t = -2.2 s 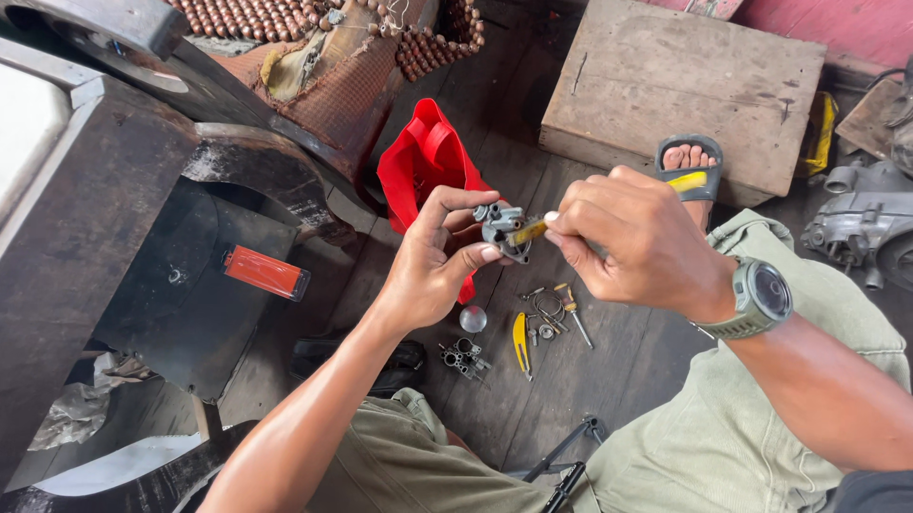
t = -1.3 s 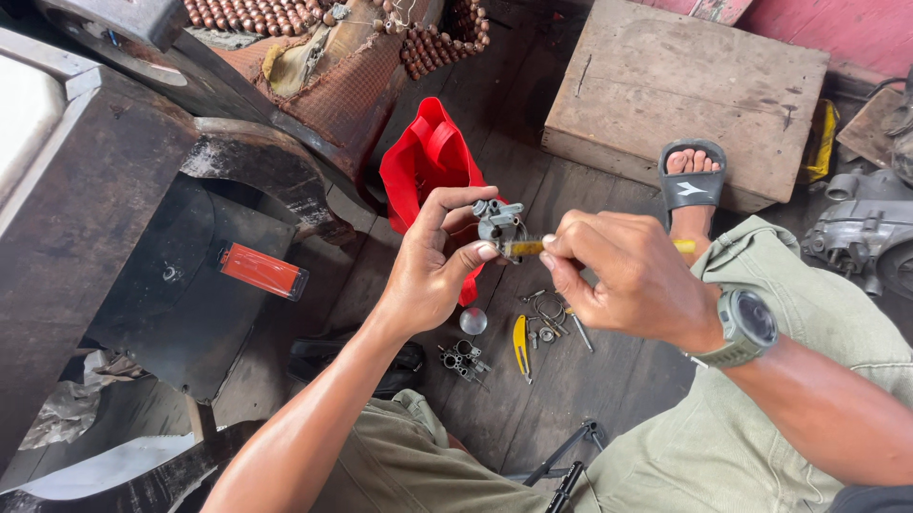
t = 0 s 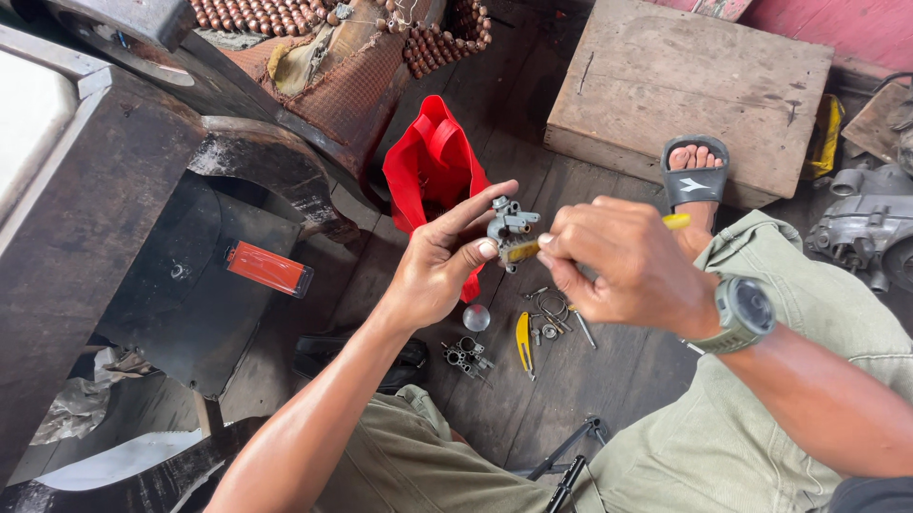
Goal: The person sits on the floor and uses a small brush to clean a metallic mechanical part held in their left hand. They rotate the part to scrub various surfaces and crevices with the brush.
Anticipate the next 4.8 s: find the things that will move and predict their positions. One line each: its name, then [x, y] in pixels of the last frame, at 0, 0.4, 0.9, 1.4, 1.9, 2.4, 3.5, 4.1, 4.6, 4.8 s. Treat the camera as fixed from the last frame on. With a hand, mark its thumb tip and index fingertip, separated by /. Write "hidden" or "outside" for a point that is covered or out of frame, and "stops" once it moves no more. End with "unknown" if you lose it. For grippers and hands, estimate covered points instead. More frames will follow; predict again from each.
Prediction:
small yellow-handled brush: [532, 249] [540, 226] [535, 231] [533, 232] [531, 239] [528, 248] [524, 251] [528, 247] [567, 222] [631, 201]
left hand: [499, 242]/[510, 185] [492, 231]/[500, 178] [488, 228]/[499, 182] [484, 225]/[498, 181] [480, 225]/[490, 181] [478, 227]/[487, 187] [483, 226]/[493, 184] [486, 225]/[495, 180] [480, 223]/[492, 177] [478, 226]/[497, 184]
right hand: [546, 251]/[558, 261] [559, 224]/[571, 242] [552, 233]/[564, 250] [549, 234]/[561, 251] [550, 238]/[564, 254] [540, 247]/[554, 260] [538, 253]/[550, 267] [541, 247]/[553, 264] [586, 226]/[594, 238] [609, 202]/[626, 198]

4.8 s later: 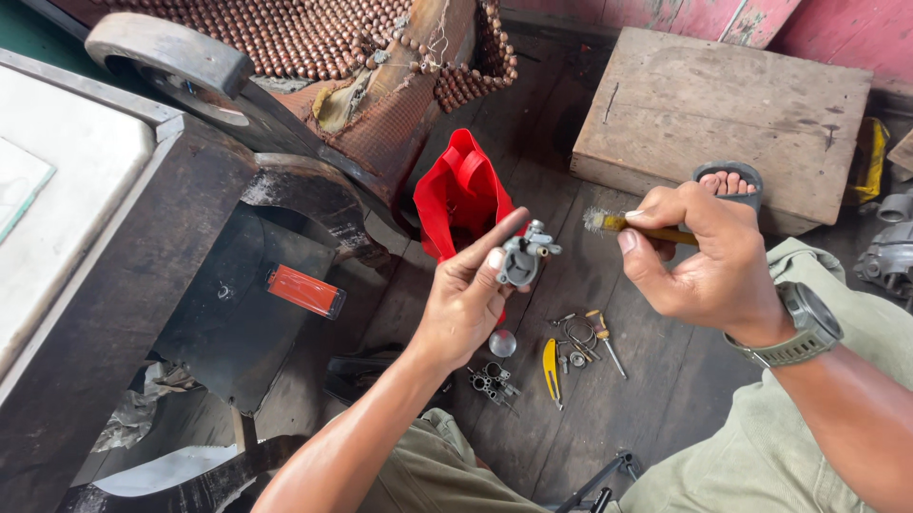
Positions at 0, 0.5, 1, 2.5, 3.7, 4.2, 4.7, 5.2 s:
small yellow-handled brush: [651, 231] [653, 228] [613, 241] [561, 243] [561, 251] [564, 243] [555, 260] [580, 228]
left hand: [502, 255]/[520, 215] [514, 266]/[530, 224] [523, 270]/[523, 217] [549, 283]/[531, 239] [535, 277]/[522, 227] [545, 286]/[523, 237] [558, 295]/[532, 245] [554, 289]/[518, 248]
right hand: [629, 232]/[645, 228] [630, 226]/[646, 212] [596, 242]/[603, 225] [570, 258]/[584, 279] [569, 254]/[575, 257] [578, 245]/[586, 247] [564, 260]/[575, 261] [587, 227]/[593, 228]

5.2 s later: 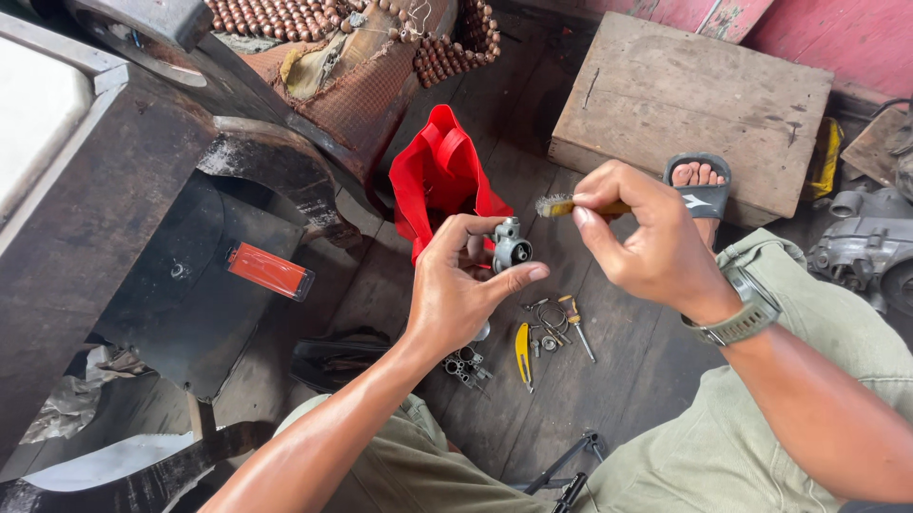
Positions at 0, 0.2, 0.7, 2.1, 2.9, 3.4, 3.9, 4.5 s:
small gray metal carburetor part: [511, 247] [511, 246] [508, 254] [521, 254] [509, 248] [507, 257] [503, 269] [501, 270]
small yellow-handled brush: [569, 207] [563, 212] [537, 241] [563, 232] [561, 227] [543, 255] [543, 266] [538, 271]
left hand: [540, 269]/[503, 226] [546, 268]/[505, 220] [542, 282]/[500, 237] [526, 281]/[527, 220] [511, 268]/[517, 224] [491, 232]/[519, 231] [489, 239]/[520, 245] [486, 239]/[516, 245]
right hand: [577, 205]/[582, 207] [566, 214]/[573, 213] [549, 239]/[547, 248] [573, 230]/[576, 242] [573, 227]/[580, 240] [556, 257]/[573, 270] [557, 262]/[575, 282] [552, 270]/[568, 287]

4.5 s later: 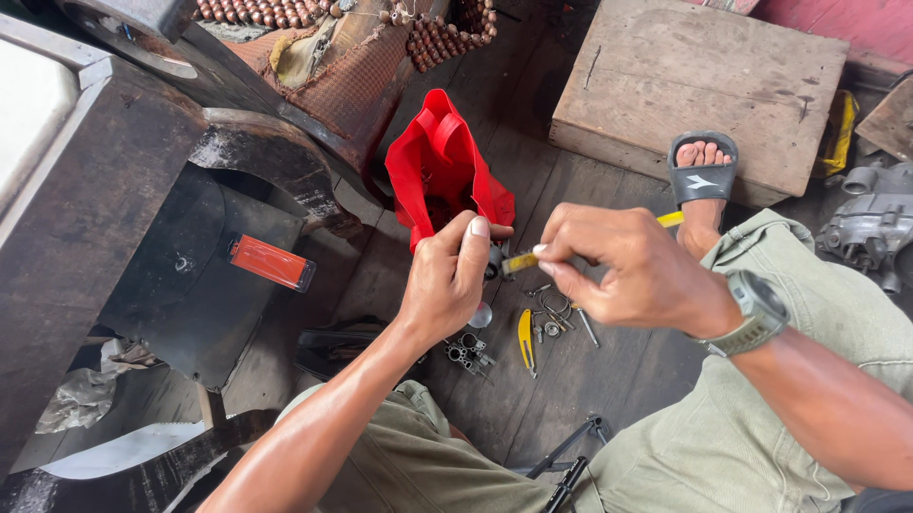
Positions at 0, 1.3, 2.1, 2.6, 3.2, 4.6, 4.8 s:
small yellow-handled brush: [529, 259] [550, 225] [528, 255] [580, 196] [524, 251] [521, 252] [545, 207]
left hand: [478, 228]/[509, 233] [467, 221]/[503, 229] [472, 224]/[505, 235] [472, 232]/[510, 235] [464, 238]/[471, 227] [465, 239]/[469, 218] [472, 243]/[476, 214]
right hand: [544, 258]/[559, 275] [559, 228]/[564, 237] [543, 252]/[559, 272] [586, 201]/[590, 202] [537, 258]/[547, 267] [533, 261]/[546, 274] [558, 214]/[568, 225]

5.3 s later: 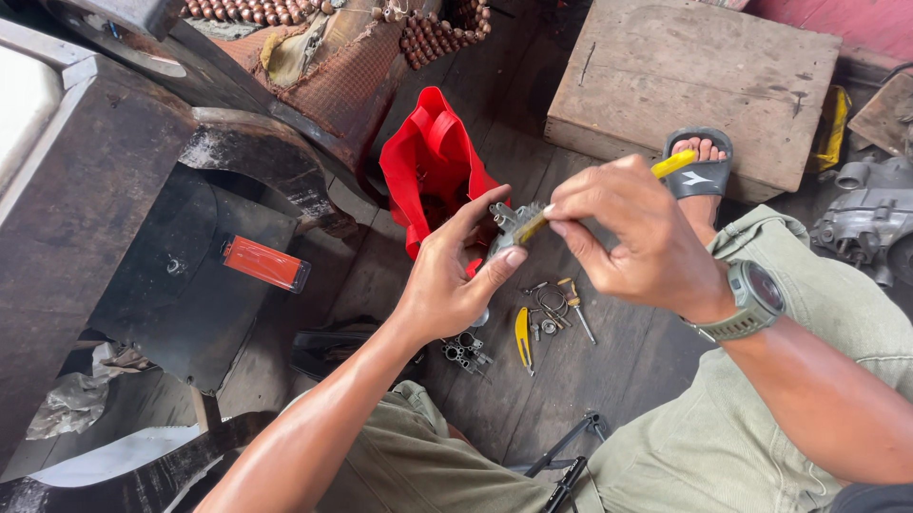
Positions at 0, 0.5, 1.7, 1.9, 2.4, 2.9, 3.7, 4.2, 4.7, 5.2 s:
small gray metal carburetor part: [509, 231] [504, 241] [502, 248] [503, 248] [502, 249] [506, 255] [494, 263] [496, 245] [485, 231] [490, 230]
small yellow-handled brush: [538, 222] [531, 241] [531, 241] [542, 221] [542, 224] [561, 194] [562, 192] [582, 203] [533, 228] [543, 211]
left hand: [518, 254]/[506, 185] [524, 263]/[522, 204] [534, 263]/[518, 226] [531, 262]/[514, 230] [530, 263]/[517, 239] [528, 270]/[530, 239] [467, 218]/[516, 244] [523, 260]/[506, 223] [512, 239]/[480, 208] [513, 236]/[487, 207]
right hand: [552, 219]/[551, 223] [546, 232]/[541, 239] [543, 229]/[545, 239] [557, 213]/[561, 224] [557, 215]/[557, 224] [575, 189]/[573, 198] [573, 193]/[571, 192] [572, 205]/[569, 196] [549, 236]/[550, 232] [554, 224]/[556, 218]

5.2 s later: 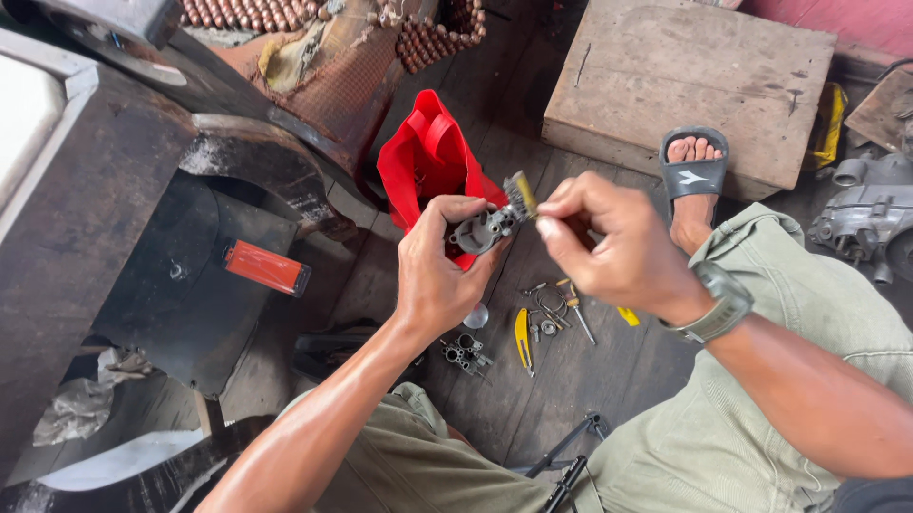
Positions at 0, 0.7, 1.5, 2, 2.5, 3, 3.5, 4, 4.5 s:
small yellow-handled brush: [534, 209] [528, 231] [522, 224] [538, 204] [524, 205] [519, 212] [534, 192] [507, 228] [532, 198]
left hand: [505, 235]/[478, 207] [499, 230]/[476, 205] [502, 229]/[474, 204] [504, 231]/[479, 200] [502, 233]/[482, 189] [502, 236]/[479, 188] [506, 237]/[480, 204] [511, 242]/[475, 216] [507, 243]/[475, 214]
right hand: [545, 223]/[547, 216] [542, 239]/[544, 236] [535, 235]/[535, 230] [545, 213]/[547, 211] [538, 217]/[546, 230] [531, 225]/[539, 239] [549, 195]/[556, 209] [524, 227]/[534, 247] [546, 201]/[557, 219]

